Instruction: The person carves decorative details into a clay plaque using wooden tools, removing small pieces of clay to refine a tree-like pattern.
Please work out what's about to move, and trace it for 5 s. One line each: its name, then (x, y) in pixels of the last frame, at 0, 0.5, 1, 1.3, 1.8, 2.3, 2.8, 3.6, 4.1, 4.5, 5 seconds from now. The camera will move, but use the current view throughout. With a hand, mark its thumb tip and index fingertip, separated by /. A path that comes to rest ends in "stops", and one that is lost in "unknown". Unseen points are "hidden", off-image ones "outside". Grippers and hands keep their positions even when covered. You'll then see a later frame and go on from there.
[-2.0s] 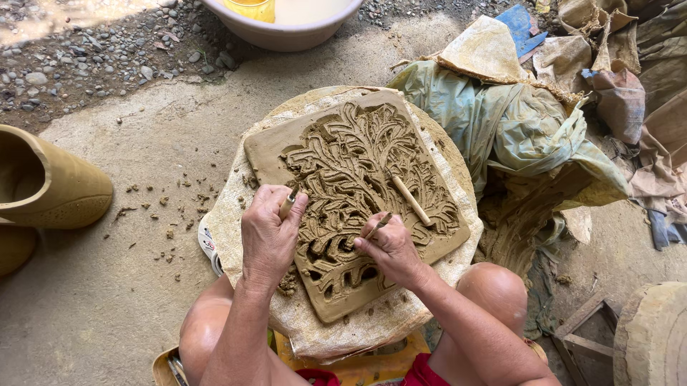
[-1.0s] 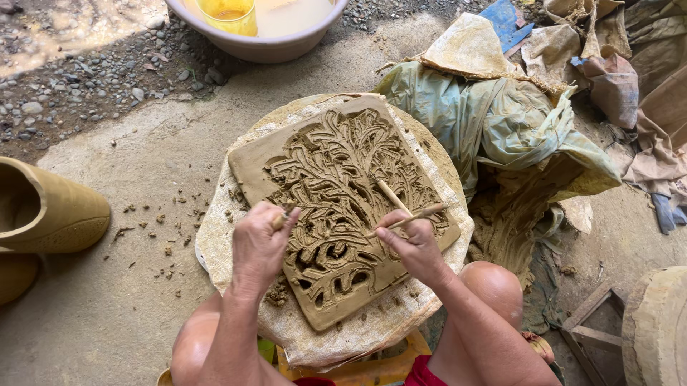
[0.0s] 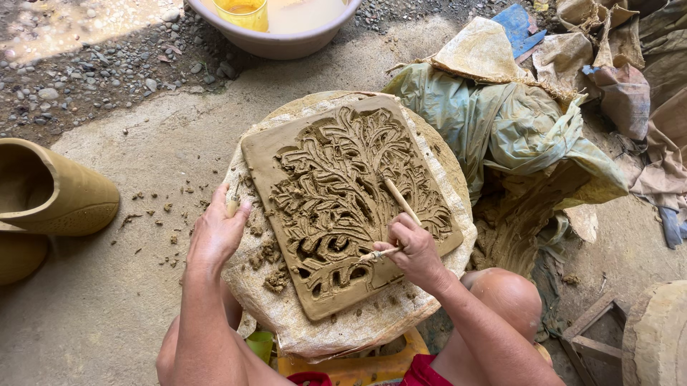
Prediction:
carved clay plaque: (351, 204) (356, 210) (361, 202) (361, 199) (357, 198) (370, 202) stops
wooden-handled carving knife: (232, 204) (200, 209) (235, 220) (240, 216) (242, 199) (270, 190) (235, 197) (254, 185) (350, 246) (427, 197) (427, 206)
thin clay-stained modelling stick: (381, 253) (400, 213) (490, 225) (432, 257) (370, 272) (359, 262) (370, 273) (374, 203) (367, 191) (359, 178) (359, 178)
left hand: (249, 200)/(221, 180) (223, 193)/(227, 216) (256, 218)/(218, 200) (253, 217)/(218, 205) (252, 195)/(242, 186) (284, 183)/(283, 182) (256, 176)/(266, 197) (272, 173)/(269, 165) (329, 188)/(363, 178) (219, 179)/(237, 188) (311, 190)/(310, 197)
right hand: (376, 246)/(394, 245) (409, 225)/(403, 221) (458, 218)/(457, 213) (428, 239)/(417, 239) (364, 269)/(360, 261) (350, 258)/(353, 256) (358, 260)/(354, 255) (396, 184)/(364, 191) (343, 229)/(331, 222) (413, 204)/(416, 194) (414, 202)/(410, 188)

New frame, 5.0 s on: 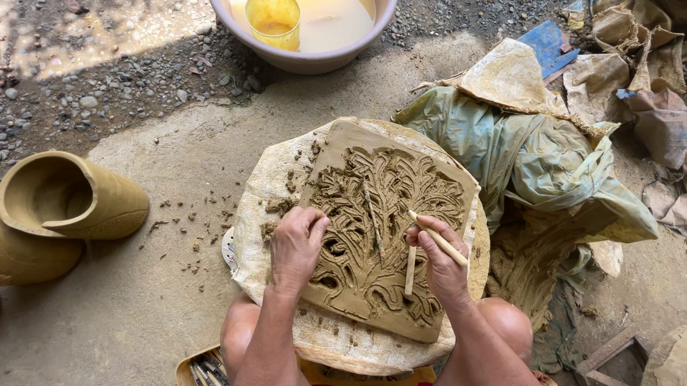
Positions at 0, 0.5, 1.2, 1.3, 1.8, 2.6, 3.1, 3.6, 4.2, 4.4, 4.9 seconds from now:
wooden-handled carving knife: (439, 239) (395, 267) (408, 261) (401, 261) (364, 250) (359, 244) (352, 242) (383, 231) (357, 243) (355, 244) (350, 241)
left hand: (322, 216)/(320, 222) (314, 239)/(311, 240) (314, 236)/(311, 235) (309, 229)/(305, 227) (314, 216)/(311, 214) (314, 218)/(311, 215) (314, 219)/(311, 215) (340, 242)/(343, 232) (277, 212)/(223, 189) (279, 211)/(230, 187) (285, 213)/(239, 186)
right hand: (426, 234)/(423, 219) (379, 263)/(373, 251) (392, 266)/(384, 255) (379, 266)/(372, 255) (350, 256)/(349, 249) (345, 252)/(346, 245) (339, 251)/(344, 246) (360, 245)/(355, 234) (342, 249)/(343, 249) (341, 249)/(343, 247) (337, 247)/(343, 243)

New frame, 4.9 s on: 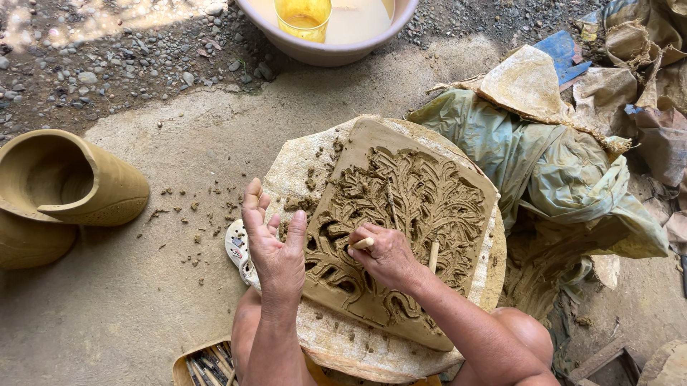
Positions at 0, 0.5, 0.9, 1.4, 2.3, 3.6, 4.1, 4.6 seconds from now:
carved clay plaque: (396, 233) (396, 233) (396, 233) (396, 233) (396, 233) (407, 234) (394, 222) (392, 218)
round turntable covered with sack cloth: (377, 249) (377, 249) (377, 249) (377, 249) (377, 249) (388, 247) (378, 234) (376, 232)
wooden-handled carving knife: (363, 243) (365, 236) (415, 226) (452, 253) (361, 284) outside outside (431, 381)
left hand: (303, 213)/(257, 183) (312, 217)/(292, 190) (357, 238)/(354, 219) (355, 224)/(348, 221) (278, 207)/(257, 187) (307, 224)/(302, 214) (264, 200)/(264, 196) (246, 377)/(270, 326)
right hand: (349, 249)/(356, 245) (349, 242)/(360, 247) (393, 234)/(393, 224) (435, 254)/(439, 244) (350, 278)/(352, 273) outside outside/(420, 380) (428, 381)/(426, 367)

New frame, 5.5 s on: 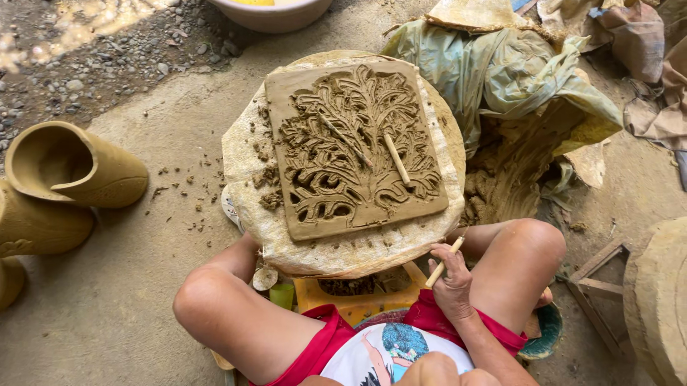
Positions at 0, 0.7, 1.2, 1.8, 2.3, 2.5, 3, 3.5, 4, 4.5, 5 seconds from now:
carved clay plaque: (355, 149) (354, 153) (356, 153) (349, 161) stops
round turntable covered with sack cloth: (343, 164) (348, 169) (356, 170) (355, 179) (356, 175) (356, 177) (355, 175) stops
wooden-handled carving knife: (444, 262) (465, 263) (481, 254) (468, 254) (466, 252) (462, 250) (459, 249) (460, 247) (440, 268) (382, 280) (389, 265)
left hand: (415, 287)/(397, 270) (421, 326)/(398, 303) (350, 265)/(336, 258) (340, 250)/(305, 227) (353, 310)/(337, 299) (342, 278)/(335, 279) (327, 231)/(323, 225) (334, 265)/(322, 262) (343, 278)/(322, 258) (356, 278)/(351, 260) (360, 269)/(358, 261)
right hand: (433, 261)/(437, 252) (449, 255)/(452, 243) (470, 247)/(472, 236) (457, 250)/(459, 238) (454, 248)/(455, 235) (451, 248)/(452, 236) (447, 248)/(449, 234) (445, 246)/(450, 231) (431, 255)/(425, 248) (375, 282)/(368, 271) (380, 266)/(377, 256)

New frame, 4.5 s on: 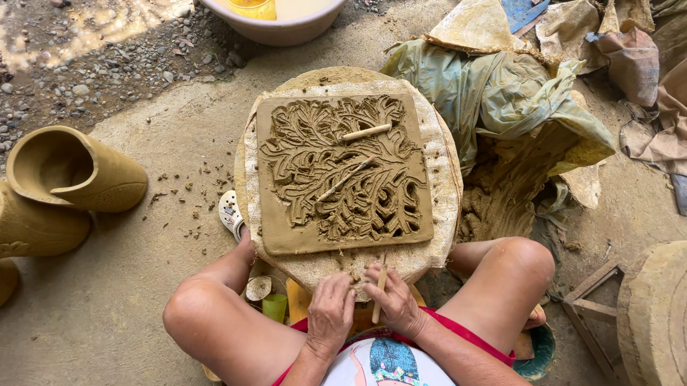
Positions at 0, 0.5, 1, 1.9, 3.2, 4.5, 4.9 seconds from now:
wooden-handled carving knife: (379, 292) (386, 277) (378, 285) (365, 279) (390, 304) (446, 187) (442, 176)
left hand: (353, 289)/(348, 271) (358, 280)/(356, 272) (358, 293)/(352, 278) (338, 282)/(342, 264) (321, 270)/(316, 252) (371, 185)/(374, 203) (352, 160)/(360, 157)
right hand: (372, 293)/(366, 282) (377, 277)/(374, 268) (367, 287)/(365, 275) (358, 288)/(354, 276) (382, 309)/(378, 302) (444, 181)/(431, 187) (427, 177)/(423, 171)

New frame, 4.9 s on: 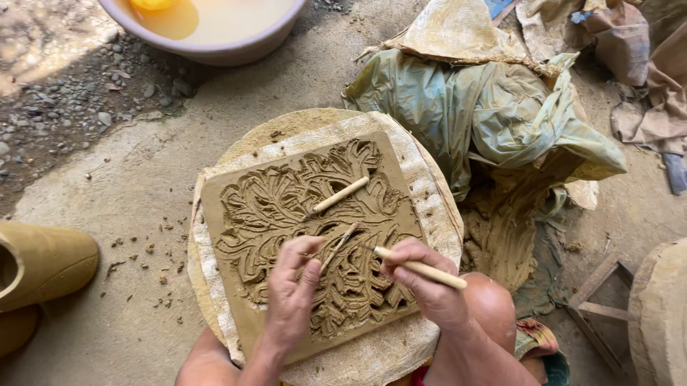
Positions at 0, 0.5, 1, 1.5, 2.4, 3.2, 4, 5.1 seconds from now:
wooden-handled carving knife: (419, 267) (412, 256) (425, 255) (437, 251) (394, 274) (380, 281) (374, 278) (369, 278)
left hand: (311, 262)/(320, 248) (183, 267)/(191, 265) (214, 257)/(163, 239) (181, 254)/(152, 241) (293, 279)/(270, 244) (329, 301)/(323, 253) stops
right hand: (402, 270)/(396, 261) (394, 258)/(391, 245) (409, 253)/(402, 241) (420, 249)/(415, 236) (379, 268)/(379, 268) (365, 268)/(366, 275) (358, 267)/(360, 272) (350, 272)/(354, 274)

